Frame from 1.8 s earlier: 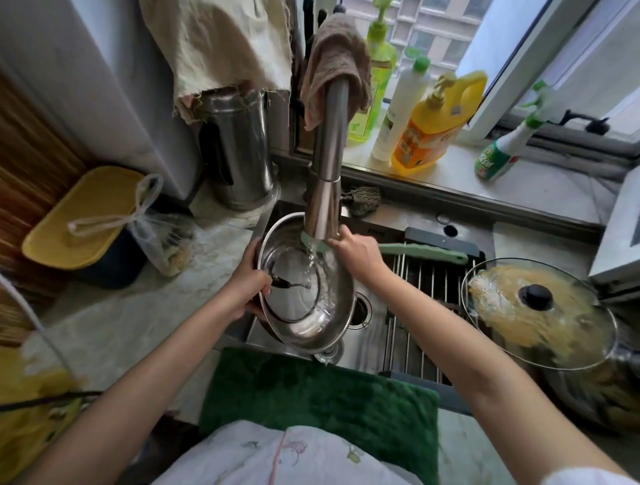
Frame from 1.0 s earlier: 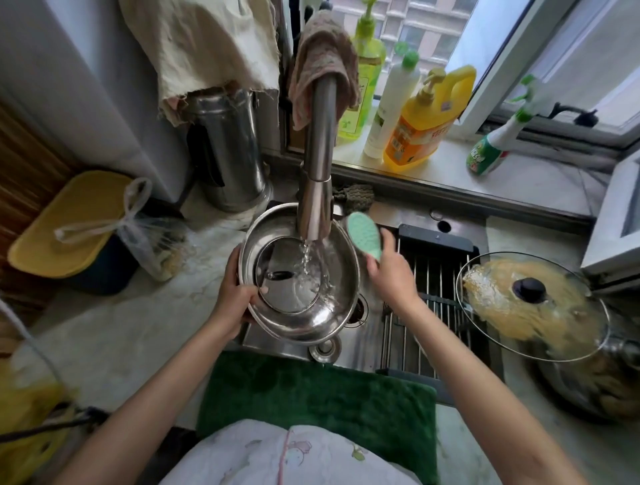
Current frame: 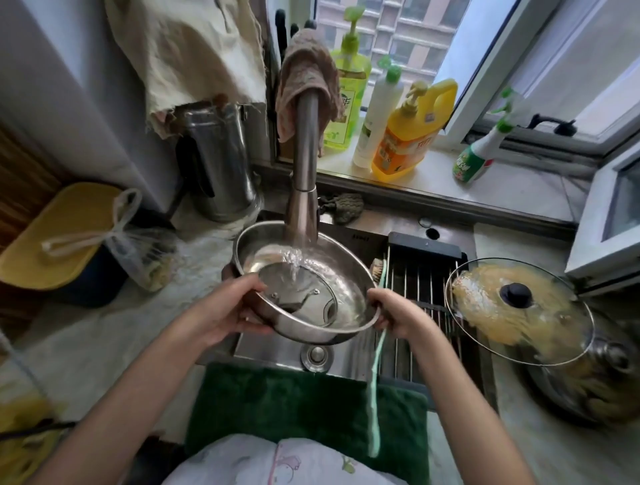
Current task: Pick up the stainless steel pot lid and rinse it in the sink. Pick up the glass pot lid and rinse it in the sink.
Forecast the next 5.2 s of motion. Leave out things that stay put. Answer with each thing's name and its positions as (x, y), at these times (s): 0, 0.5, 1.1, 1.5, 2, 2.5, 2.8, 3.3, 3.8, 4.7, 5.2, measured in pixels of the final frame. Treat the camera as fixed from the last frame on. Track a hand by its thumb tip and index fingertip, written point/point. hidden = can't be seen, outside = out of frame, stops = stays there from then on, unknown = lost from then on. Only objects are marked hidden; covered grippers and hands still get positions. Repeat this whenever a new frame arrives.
stainless steel pot lid with glass center: (305, 283) (333, 242) (388, 279) (409, 286) (400, 276) (392, 262) (408, 237) (451, 243) (443, 239) stops
glass pot lid with black knob: (519, 310) (519, 310) (519, 310) (519, 310) (519, 310) (520, 310) (515, 326) (482, 366) (466, 368) (407, 337) (325, 316)
green long-handled dish brush: (381, 335) (420, 242) (466, 323) (484, 323) (529, 256) (500, 274) (500, 289) (472, 335) (458, 343) (407, 301) (343, 277)
left hand: (266, 288)/(270, 290) (280, 286)/(281, 265) (323, 276)/(343, 283) (360, 307)/(349, 253) (356, 240)/(372, 213) (355, 227)/(366, 207) (373, 206)/(380, 186) (427, 208)/(444, 193) (415, 200)/(431, 185) (342, 307)/(343, 318) (304, 332)/(310, 325)
right hand: (366, 302)/(373, 306) (398, 255)/(398, 249) (455, 305)/(471, 305) (477, 300)/(492, 307) (528, 281)/(543, 279) (514, 294)/(522, 285) (512, 308)/(517, 293) (482, 346)/(479, 325) (465, 349)/(464, 329) (410, 314)/(412, 298) (333, 291)/(346, 280)

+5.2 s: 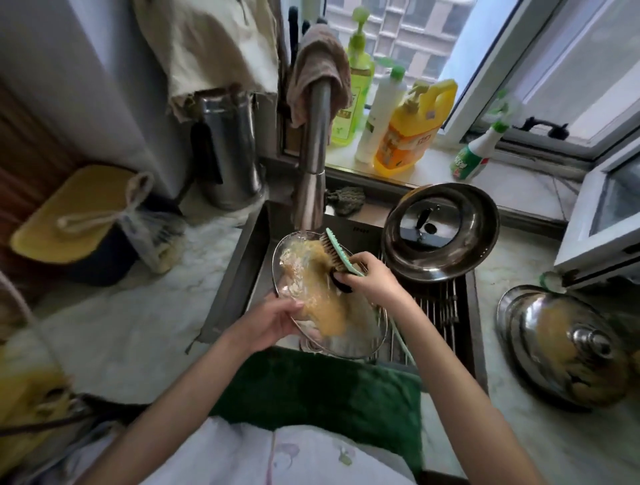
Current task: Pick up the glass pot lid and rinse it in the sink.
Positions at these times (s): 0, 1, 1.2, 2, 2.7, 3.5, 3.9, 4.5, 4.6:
glass pot lid with black knob: (328, 295) (312, 290) (311, 286) (304, 280) (294, 273) (267, 252) (270, 242) (280, 237) (284, 237)
green long-handled dish brush: (345, 260) (300, 244) (311, 244) (306, 247) (319, 241) (328, 248) (308, 250) (312, 252) (336, 252)
left hand: (308, 308)/(313, 302) (308, 302)/(318, 281) (307, 299)/(316, 281) (302, 291)/(312, 271) (275, 290)/(283, 273) (240, 268)/(243, 227) (254, 255)/(249, 218) (278, 253)/(268, 212) (279, 251)/(264, 212)
right hand: (336, 273)/(348, 264) (310, 253)/(307, 257) (314, 247)/(310, 250) (311, 256)/(307, 258) (324, 242)/(320, 244) (340, 257)/(335, 253) (324, 265)/(318, 254) (325, 267)/(320, 256) (343, 263)/(337, 258)

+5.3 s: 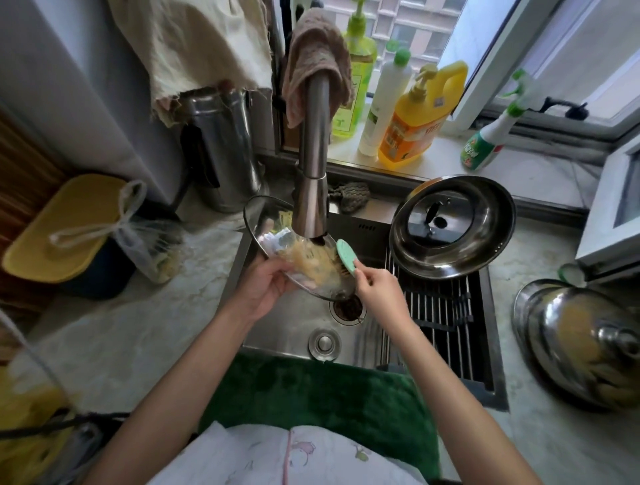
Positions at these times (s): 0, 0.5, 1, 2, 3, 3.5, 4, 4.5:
glass pot lid with black knob: (299, 248) (302, 253) (297, 250) (278, 252) (307, 283) (312, 296) (311, 293) (303, 271)
green long-handled dish brush: (348, 258) (309, 256) (301, 249) (327, 260) (292, 234) (315, 245) (316, 245) (302, 287)
left hand: (299, 265)/(296, 233) (294, 270)/(304, 247) (295, 265)/(288, 231) (257, 271)/(254, 227) (295, 290)/(311, 265) (305, 314)/(320, 278) (306, 305)/(321, 279) (287, 293)/(299, 267)
right hand: (357, 271)/(351, 262) (329, 273)/(318, 253) (316, 269)/(308, 247) (341, 279)/(334, 263) (310, 252)/(304, 245) (320, 252)/(316, 245) (318, 246)/(315, 237) (319, 309)/(310, 286)

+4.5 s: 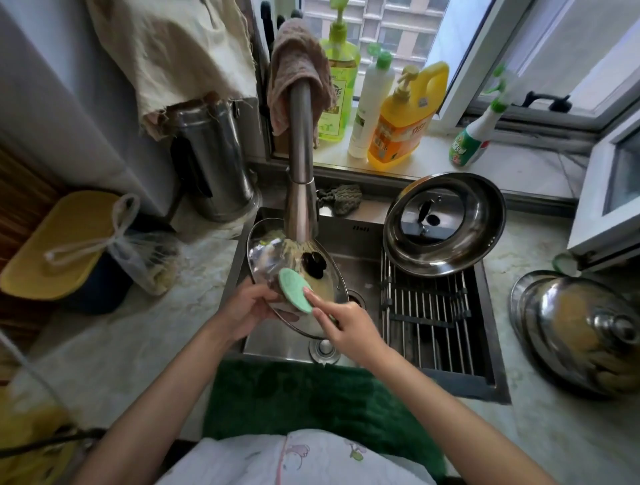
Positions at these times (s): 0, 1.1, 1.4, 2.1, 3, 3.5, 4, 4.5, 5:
glass pot lid with black knob: (297, 275) (302, 297) (306, 301) (302, 266) (345, 278) (339, 281) (335, 286) (305, 303) (287, 286)
green long-handled dish brush: (297, 291) (281, 240) (289, 244) (388, 345) (378, 330) (371, 333) (384, 335) (359, 333) (342, 301)
left hand: (282, 298)/(293, 271) (281, 316)/(294, 272) (285, 318)/(300, 275) (267, 294)/(268, 242) (314, 258)/(303, 240) (314, 260)/(310, 241) (306, 242)/(306, 242) (298, 259)/(300, 249) (324, 276)/(325, 248)
right hand: (315, 311)/(305, 290) (300, 256)/(292, 242) (303, 257)/(297, 240) (373, 281)/(363, 289) (393, 291)/(385, 286) (388, 292)/(380, 287) (389, 287)/(380, 286) (353, 280)/(349, 288) (331, 264)/(325, 263)

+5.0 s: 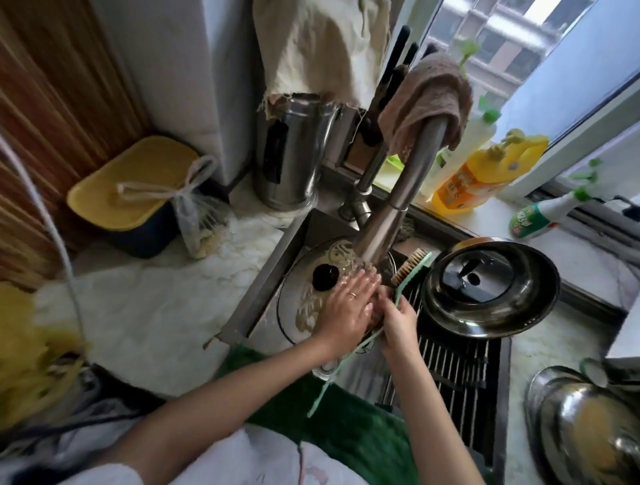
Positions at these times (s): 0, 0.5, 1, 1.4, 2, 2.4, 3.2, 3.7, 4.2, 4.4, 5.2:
glass pot lid with black knob: (328, 295) (337, 302) (321, 288) (310, 295) (320, 291) (366, 289) (384, 304) (404, 309) (421, 336) (427, 352) (333, 299)
green long-handled dish brush: (378, 330) (381, 340) (356, 329) (342, 334) (362, 332) (385, 340) (416, 358) (471, 305) (448, 348) (429, 383) (358, 313)
left hand: (370, 300)/(377, 273) (373, 295)/(371, 267) (352, 256)/(344, 243) (347, 256)/(339, 238) (371, 282)/(377, 264) (323, 264)/(313, 250) (341, 274)/(336, 259) (361, 297)/(373, 292) (411, 289)/(424, 328) (394, 328)/(405, 339) (300, 320)/(322, 297)
right hand: (378, 290)/(373, 287) (383, 295)/(374, 295) (364, 285)/(359, 284) (350, 295)/(346, 285) (374, 285)/(370, 281) (410, 305)/(405, 303) (433, 311)/(427, 312) (451, 304)/(440, 303) (459, 380)/(451, 350) (445, 402)/(428, 367) (347, 260)/(348, 260)

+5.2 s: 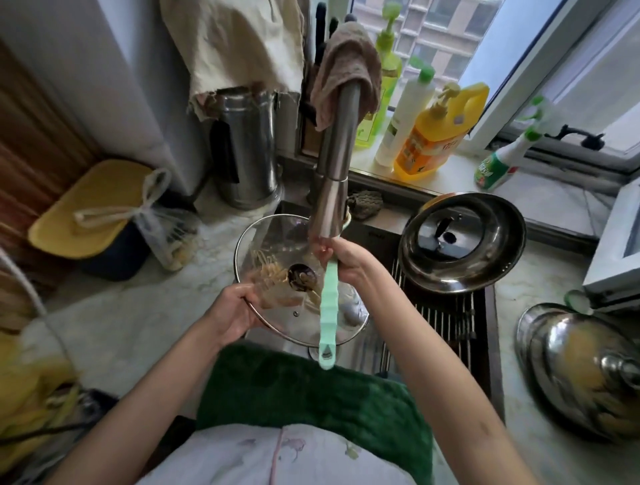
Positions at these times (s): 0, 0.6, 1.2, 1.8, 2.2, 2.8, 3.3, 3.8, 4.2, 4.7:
glass pot lid with black knob: (300, 280) (315, 284) (318, 284) (296, 268) (287, 257) (280, 243) (280, 241) (277, 245) (284, 251) (298, 264)
green long-handled dish brush: (330, 290) (303, 265) (307, 260) (295, 277) (305, 274) (287, 276) (308, 262) (307, 285) (322, 280) (357, 265)
left hand: (267, 305)/(285, 279) (279, 298)/(292, 265) (288, 303)/(301, 268) (261, 292)/(284, 284) (260, 278)/(260, 239) (257, 276)/(260, 249) (258, 270)/(259, 246) (253, 279)/(246, 225) (260, 287)/(256, 229) (273, 297)/(272, 238)
right hand: (312, 242)/(310, 241) (322, 279)/(319, 263) (323, 275)/(318, 261) (312, 292)/(306, 276) (322, 291)/(317, 276) (303, 292)/(299, 275) (321, 280)/(318, 264) (323, 300)/(318, 284) (334, 297)/(331, 285) (365, 279)/(365, 264)

